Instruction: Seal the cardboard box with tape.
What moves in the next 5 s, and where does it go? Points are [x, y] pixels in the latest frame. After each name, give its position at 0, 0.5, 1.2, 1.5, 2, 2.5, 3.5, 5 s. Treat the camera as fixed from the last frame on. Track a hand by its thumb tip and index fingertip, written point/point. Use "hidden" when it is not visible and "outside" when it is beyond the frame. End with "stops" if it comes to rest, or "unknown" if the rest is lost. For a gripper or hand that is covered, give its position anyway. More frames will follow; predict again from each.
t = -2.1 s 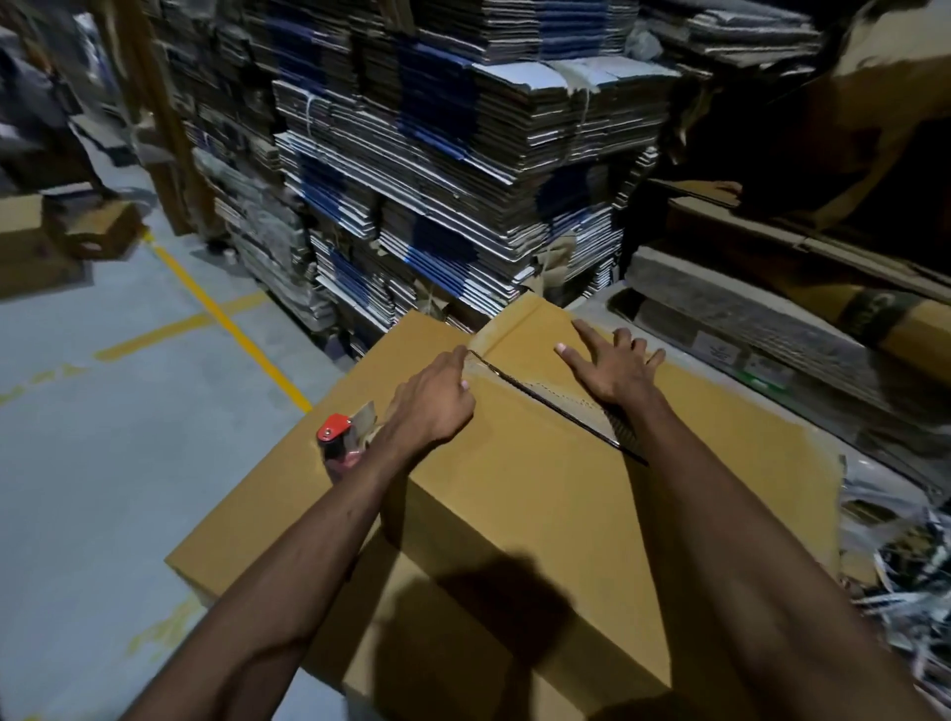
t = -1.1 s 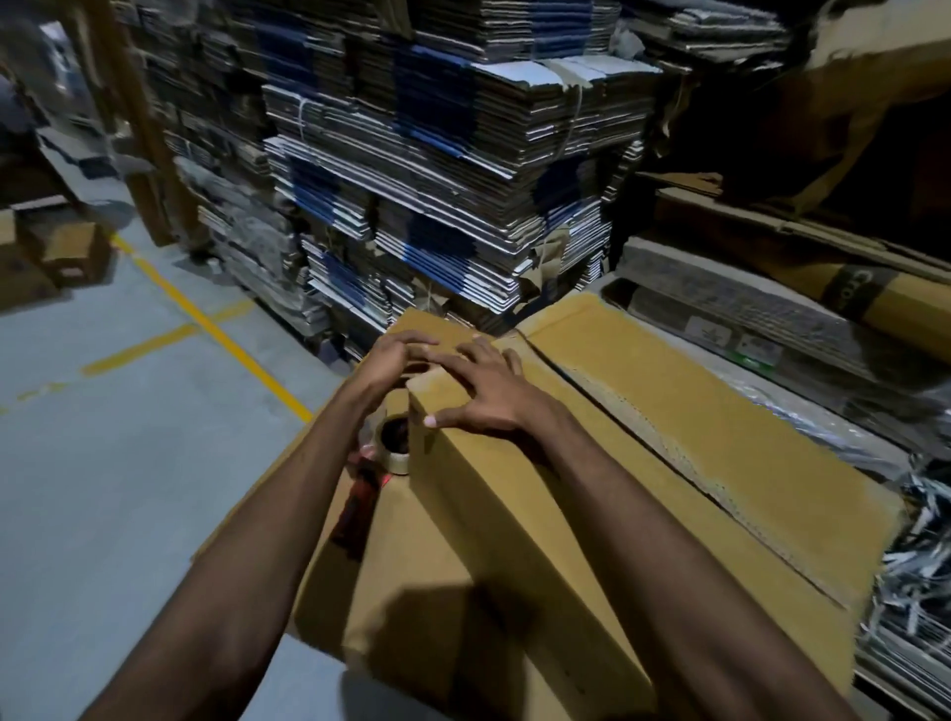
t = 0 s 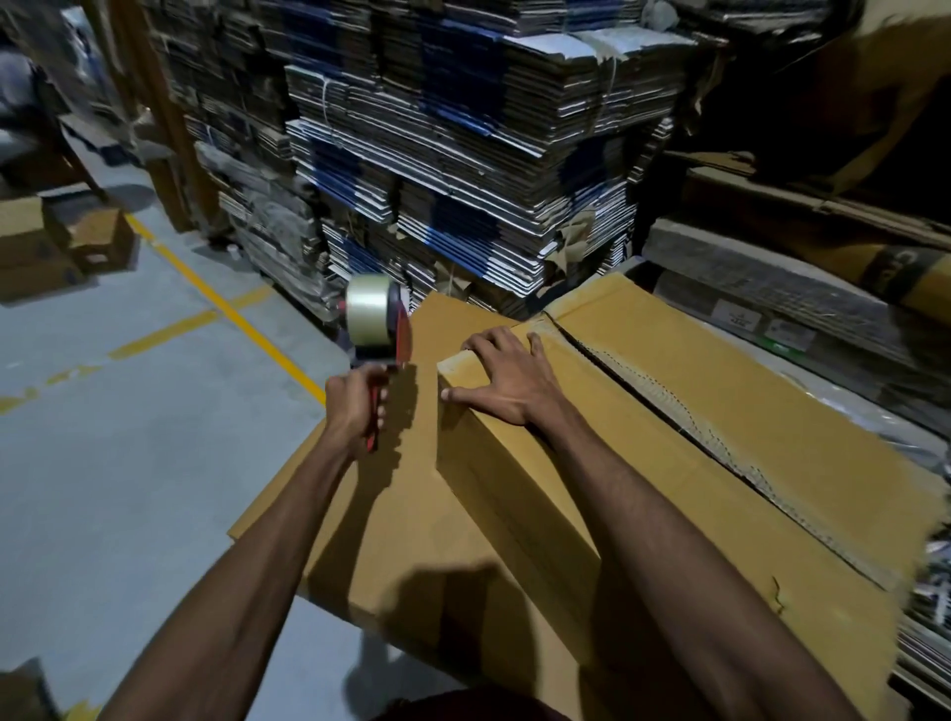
red tape dispenser with tape roll: [376, 342] [412, 262] [466, 246] [492, 214] [550, 190] [573, 203] [568, 247] [562, 260]
left hand: [386, 374]/[387, 385] [447, 292]/[434, 309] [489, 290]/[472, 303] [505, 278]/[485, 286] [527, 275]/[517, 273] [522, 286]/[523, 288] [527, 313]/[526, 319] [518, 310]/[523, 318]
right hand: [442, 387]/[464, 343] [489, 316]/[487, 293] [562, 295]/[572, 288] [573, 289]/[538, 323] [597, 266]/[589, 263] [640, 223]/[649, 233] [628, 261]/[640, 266] [586, 285]/[618, 289]

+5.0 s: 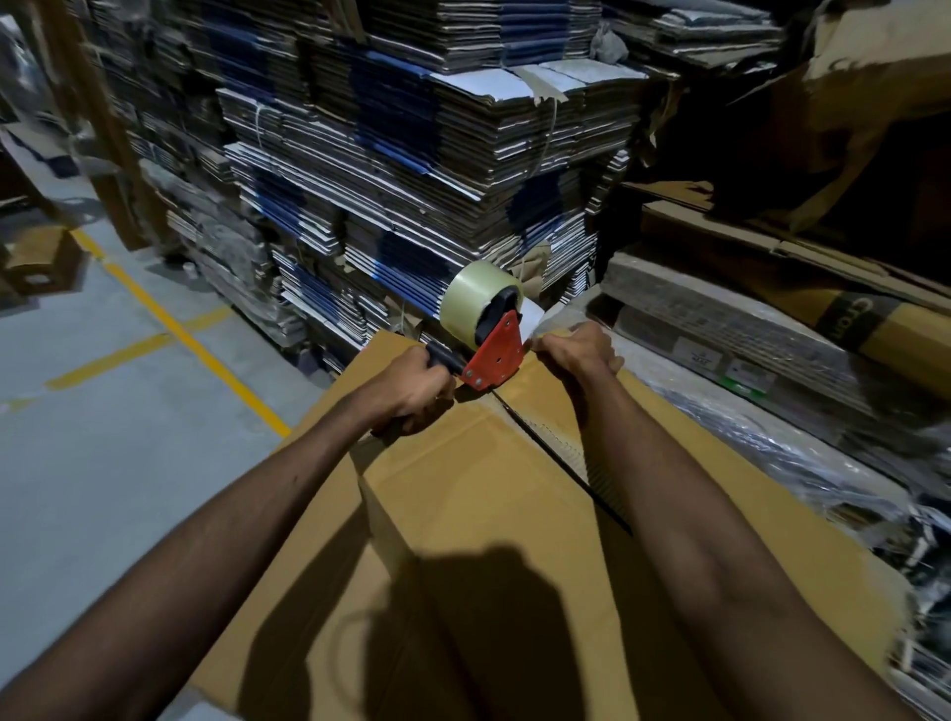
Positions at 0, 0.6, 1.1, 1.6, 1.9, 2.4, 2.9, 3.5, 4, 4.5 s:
red tape dispenser with tape roll: [480, 339] [407, 376] [380, 386] [397, 382] [403, 382] [332, 436] [357, 441] [352, 468] [320, 479] [343, 500]
left hand: [444, 380]/[452, 388] [351, 436]/[353, 447] [318, 461]/[315, 463] [308, 454]/[306, 470] [304, 456]/[300, 477] [193, 529]/[192, 549] [240, 528]/[240, 538] [240, 548]/[222, 558] [252, 544]/[235, 561] [314, 533]/[307, 504]
right hand: [529, 341]/[563, 344] [519, 336]/[562, 352] [485, 365]/[492, 354] [338, 498]/[397, 416] [340, 515]/[408, 417] [332, 515]/[398, 419] [249, 461]/[352, 409] [237, 513]/[335, 453] [356, 510]/[377, 442] [367, 518]/[388, 463]

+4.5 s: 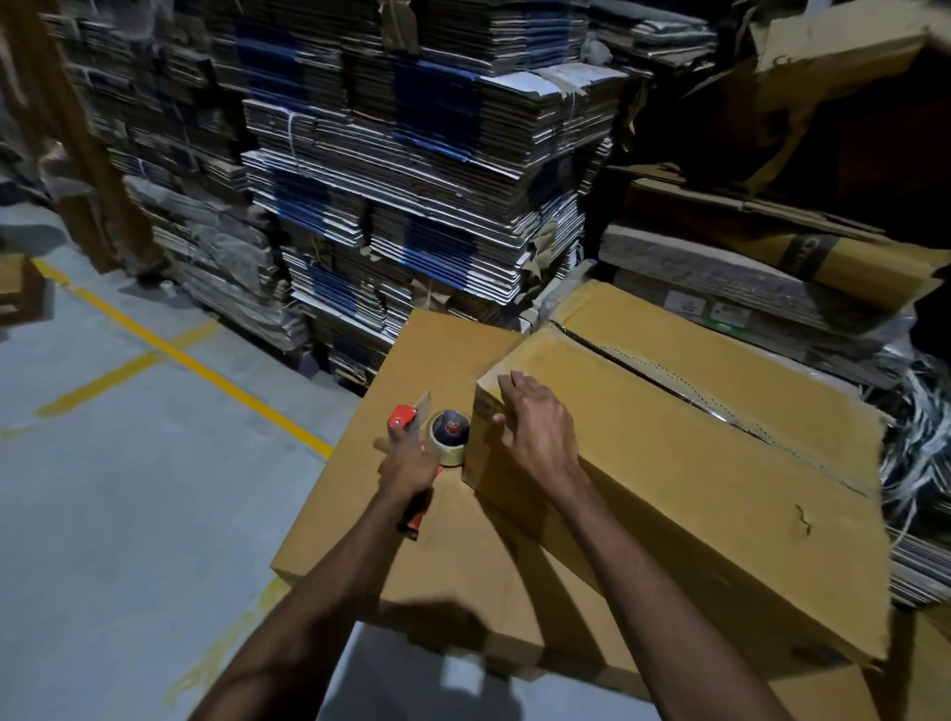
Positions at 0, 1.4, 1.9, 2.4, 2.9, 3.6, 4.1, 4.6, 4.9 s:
left hand: [432, 451]/[416, 434] [528, 454]/[527, 408] [525, 393]/[524, 373] [540, 357]/[532, 339] [541, 343]/[538, 336] [557, 292]/[545, 297] [557, 287]/[543, 283] [554, 285]/[548, 291] [554, 285]/[552, 278]
right hand: [498, 415]/[505, 373] [555, 488]/[550, 438] [553, 488]/[549, 438] [558, 487]/[550, 436] [565, 433]/[558, 418] [538, 356]/[549, 327] [536, 354]/[548, 325] [533, 355]/[547, 327] [515, 363]/[548, 324]

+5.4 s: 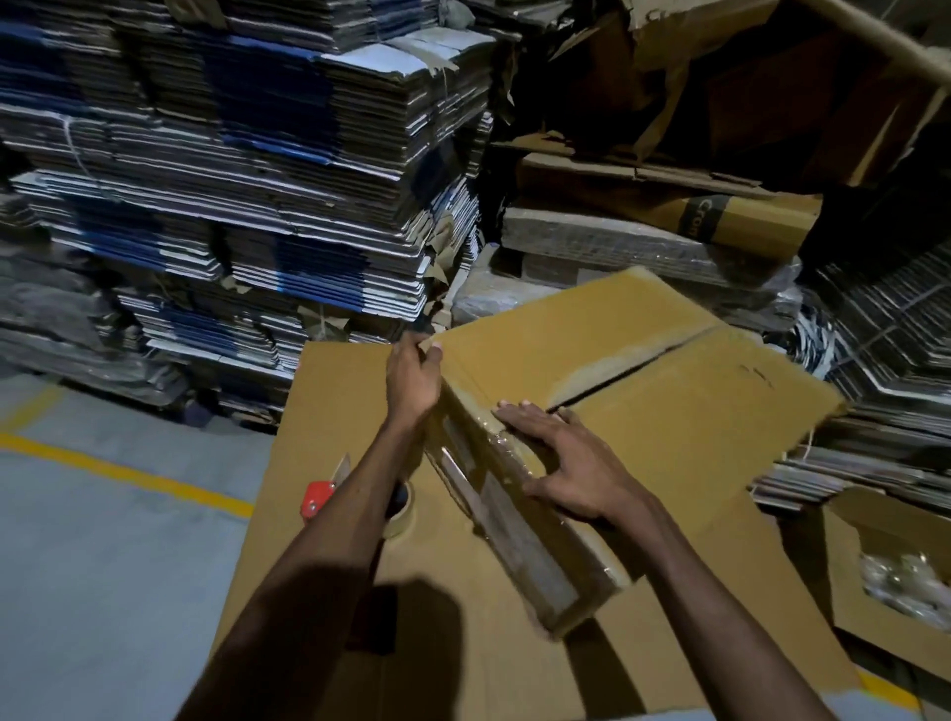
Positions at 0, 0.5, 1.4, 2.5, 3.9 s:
brown cardboard box: [609, 424] [581, 402] [546, 425] [565, 427] [561, 419]
red tape dispenser with tape roll: [339, 502] [339, 502] [339, 502] [339, 502] [266, 425]
left hand: [434, 347]/[428, 344] [465, 477]/[443, 434] [588, 618]/[548, 553] [515, 518]/[510, 467] [302, 487]/[307, 486]
right hand: [516, 484]/[498, 403] [588, 503]/[563, 453] [602, 560]/[580, 518] [676, 560]/[684, 500] [417, 447]/[402, 374]

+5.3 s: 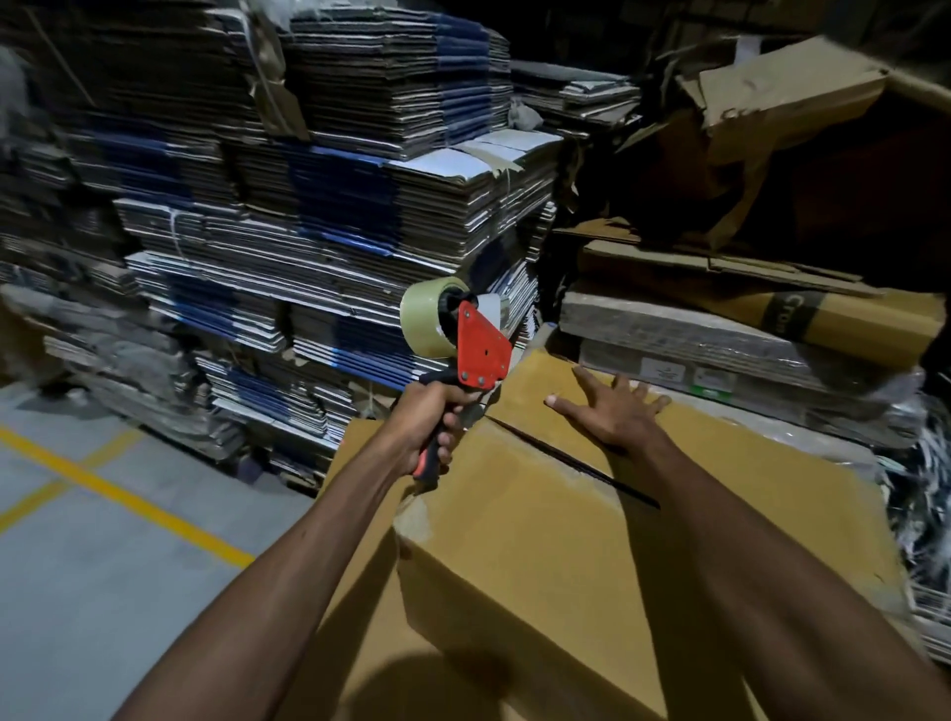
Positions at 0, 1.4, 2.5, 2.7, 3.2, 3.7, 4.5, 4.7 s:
red tape dispenser with tape roll: [456, 345] [390, 346] [438, 314] [431, 333] [438, 361] [455, 370] [456, 380] [455, 381]
left hand: [467, 404]/[453, 408] [434, 383]/[410, 396] [431, 386]/[429, 392] [412, 406]/[412, 418] [423, 435]/[423, 443] [434, 438]/[442, 450] [436, 449]/[444, 458] [433, 449]/[443, 456]
right hand: [548, 397]/[577, 367] [498, 392]/[495, 377] [498, 343]/[498, 356] [485, 332]/[490, 338] [477, 346]/[490, 349] [486, 354]/[494, 356] [488, 382]/[510, 373] [484, 355]/[502, 372]

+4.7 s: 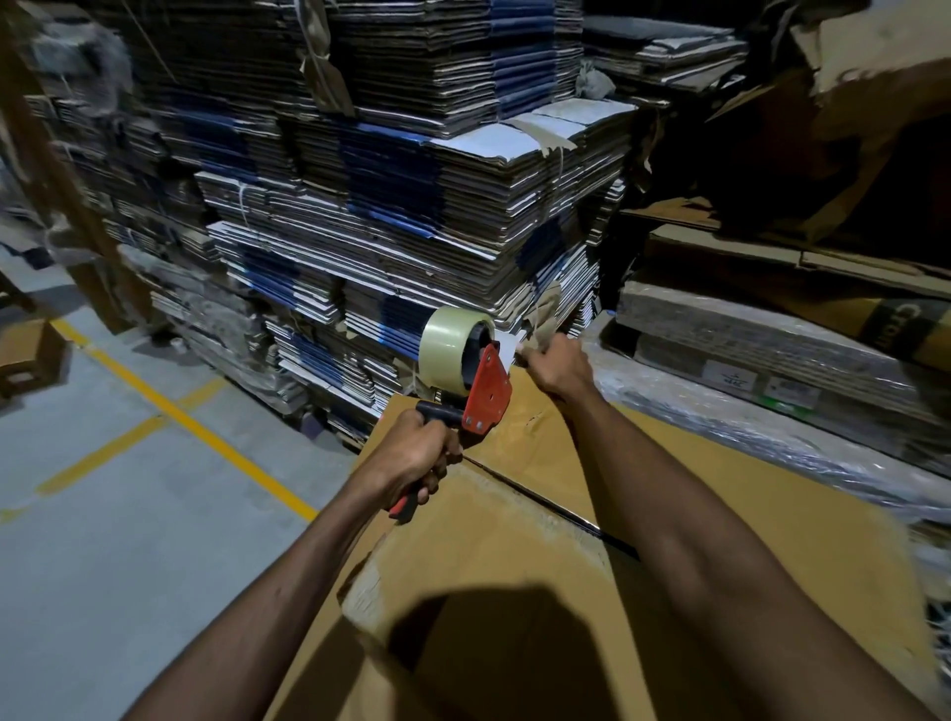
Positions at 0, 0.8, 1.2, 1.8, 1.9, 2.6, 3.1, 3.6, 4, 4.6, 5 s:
brown cardboard box: [594, 565] [594, 565] [594, 565] [645, 653] [641, 656] [634, 702] stops
red tape dispenser with tape roll: [464, 384] [429, 426] [370, 491] [351, 506] [344, 511] [233, 673] [209, 705] [217, 707] [230, 714] [260, 674] [270, 669]
left hand: [448, 444]/[457, 453] [400, 494]/[404, 503] [332, 581]/[333, 587] [324, 571]/[325, 597] [320, 575]/[322, 602] outside outside outside outside outside outside
right hand: [519, 347]/[537, 367] [504, 385]/[520, 386] [492, 386]/[524, 378] [437, 513]/[425, 489] [433, 515]/[421, 488] [433, 523]/[423, 482] [419, 526]/[433, 489] [422, 526]/[444, 495] [421, 528]/[437, 488] [211, 656]/[318, 564] [256, 640]/[319, 604]

